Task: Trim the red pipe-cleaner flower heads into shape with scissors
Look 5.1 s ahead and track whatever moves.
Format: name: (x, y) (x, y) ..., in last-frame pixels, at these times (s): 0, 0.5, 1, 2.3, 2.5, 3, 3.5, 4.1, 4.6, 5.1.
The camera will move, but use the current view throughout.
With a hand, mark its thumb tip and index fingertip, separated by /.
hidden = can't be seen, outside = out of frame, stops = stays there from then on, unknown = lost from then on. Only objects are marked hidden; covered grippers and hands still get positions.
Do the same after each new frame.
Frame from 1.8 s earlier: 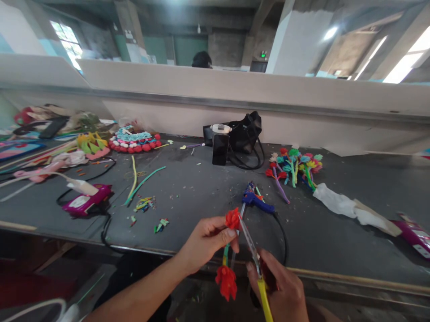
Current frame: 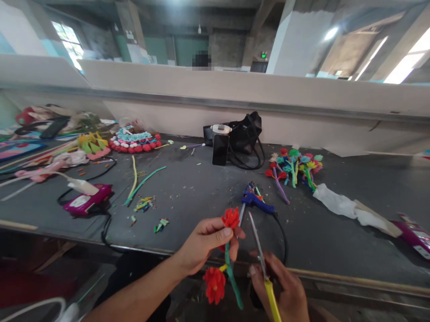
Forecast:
red pipe-cleaner flower sprig with green stem: (227, 255) (226, 256) (228, 260) (224, 265) (225, 265) (227, 264) (228, 253) (232, 244) (223, 242) (221, 241)
left hand: (235, 230)/(243, 239) (233, 233)/(241, 246) (235, 236)/(245, 249) (233, 240)/(243, 259) (234, 239)/(244, 259) (233, 239)/(248, 255) (240, 241)/(242, 245) (239, 235)/(241, 246) (237, 234)/(227, 231) (238, 231)/(226, 230)
right hand: (254, 267)/(253, 258) (251, 271)/(249, 262) (253, 270)/(250, 263) (254, 270)/(252, 263) (254, 270)/(252, 261) (258, 267)/(255, 262) (261, 264)/(262, 252) (258, 264)/(258, 252) (264, 263)/(266, 253) (255, 267)/(256, 255)

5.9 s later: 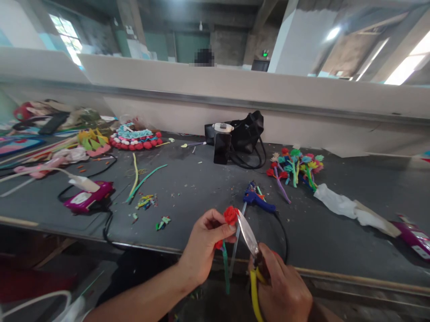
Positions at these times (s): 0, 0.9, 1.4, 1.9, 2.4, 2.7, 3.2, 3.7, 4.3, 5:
yellow and red handled scissors: (256, 262) (254, 256) (253, 247) (247, 230) (257, 224) (257, 243) (255, 256) (256, 259) stops
red pipe-cleaner flower sprig with green stem: (224, 243) (225, 243) (226, 238) (221, 223) (222, 220) (225, 224) (226, 228) (225, 228) (228, 223) (233, 217)
left hand: (239, 227)/(225, 227) (239, 227)/(224, 229) (236, 218)/(228, 218) (228, 203)/(220, 202) (230, 202)/(223, 203) (232, 208)/(231, 208) (237, 215)/(237, 216) (232, 214)/(235, 219) (235, 218)/(236, 227) (236, 222)/(237, 231)
right hand: (257, 258)/(260, 246) (260, 258)/(257, 244) (258, 249)/(250, 240) (255, 235)/(244, 231) (253, 226)/(252, 228) (249, 244)/(250, 244) (246, 256)/(246, 249) (246, 259)/(246, 253) (244, 258)/(242, 255) (242, 257)/(239, 259)

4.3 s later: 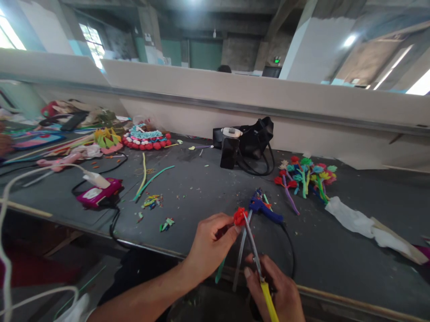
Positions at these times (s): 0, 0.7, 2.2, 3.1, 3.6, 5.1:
red pipe-cleaner flower sprig with green stem: (233, 230) (239, 224) (242, 225) (245, 228) (228, 244) (233, 238)
left hand: (241, 226)/(241, 235) (242, 230)/(242, 240) (242, 232)/(243, 238) (247, 237)/(244, 243) (240, 224)/(244, 235) (240, 225)/(238, 230)

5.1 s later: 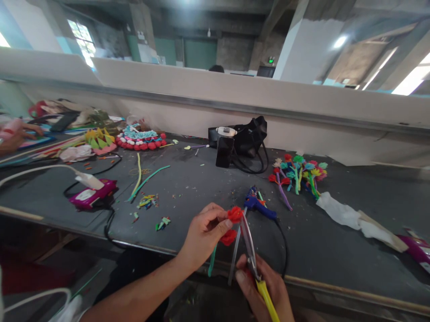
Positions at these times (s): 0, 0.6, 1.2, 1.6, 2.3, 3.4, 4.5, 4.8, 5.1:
yellow and red handled scissors: (255, 271) (255, 271) (252, 259) (254, 258) (257, 257) (256, 253) (252, 260) stops
right hand: (240, 270)/(238, 272) (241, 263)/(237, 266) (240, 254)/(237, 256) unknown

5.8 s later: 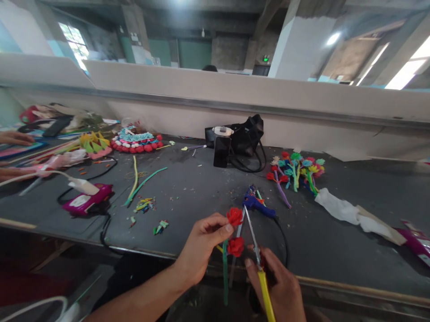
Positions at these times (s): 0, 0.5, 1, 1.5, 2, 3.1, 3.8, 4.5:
yellow and red handled scissors: (259, 261) (255, 263) (264, 261) (253, 264) (261, 264) (273, 239) (259, 254) (255, 269)
red pipe-cleaner flower sprig with green stem: (229, 244) (229, 246) (229, 246) (228, 245) (227, 244) (243, 245) (230, 240) (229, 235)
left hand: (236, 227)/(231, 236) (235, 227)/(229, 236) (234, 225)/(230, 230) (231, 222)/(227, 224) (232, 221)/(227, 223) (249, 241)/(240, 217) (237, 225)/(236, 221) (236, 224)/(237, 225)
right hand: (248, 261)/(248, 257) (247, 265)/(248, 255) (254, 260)/(255, 250) (247, 265)/(249, 254) (247, 263)/(248, 253) (258, 232)/(254, 232) (243, 251)/(243, 244) (252, 266)/(251, 251)

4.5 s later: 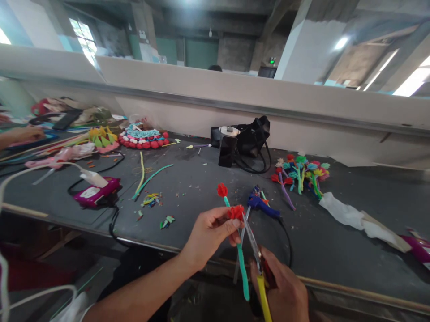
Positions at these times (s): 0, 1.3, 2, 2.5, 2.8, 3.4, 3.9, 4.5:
yellow and red handled scissors: (259, 267) (264, 271) (260, 269) (258, 266) (257, 266) (259, 267) (267, 269) (290, 279)
red pipe-cleaner flower sprig with green stem: (236, 231) (237, 231) (241, 234) (243, 236) (244, 237) (245, 237) (244, 236) (231, 230)
left hand: (244, 220)/(244, 222) (245, 222)/(246, 227) (245, 221)/(247, 226) (247, 223)/(248, 233) (246, 223)/(249, 232) (248, 224)/(251, 234) (244, 219)/(249, 221) (242, 221)/(248, 218)
right hand: (256, 264)/(255, 249) (252, 271)/(250, 261) (254, 276)/(240, 275) (254, 272)/(238, 273) (251, 272)/(235, 274) (254, 271)/(239, 286) (257, 272)/(249, 264) (279, 279)/(279, 269)

